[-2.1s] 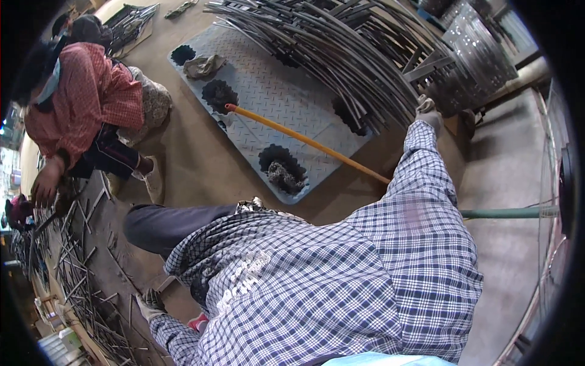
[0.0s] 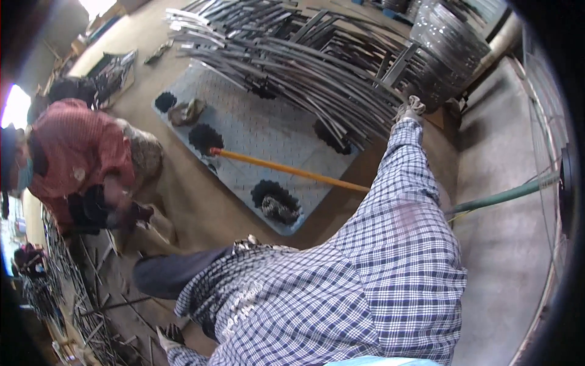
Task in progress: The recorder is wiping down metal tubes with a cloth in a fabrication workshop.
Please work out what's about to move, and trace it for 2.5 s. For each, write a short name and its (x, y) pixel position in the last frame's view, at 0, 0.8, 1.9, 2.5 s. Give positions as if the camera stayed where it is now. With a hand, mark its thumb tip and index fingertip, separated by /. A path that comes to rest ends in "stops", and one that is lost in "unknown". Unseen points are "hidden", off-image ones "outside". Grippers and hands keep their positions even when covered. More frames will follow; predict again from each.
left hand: (154, 328)/(160, 323) (160, 346)/(167, 343) (162, 351)/(169, 348) (161, 338)/(168, 336)
right hand: (407, 105)/(410, 102) (396, 104)/(401, 111) (384, 97)/(389, 104) (401, 100)/(404, 105)

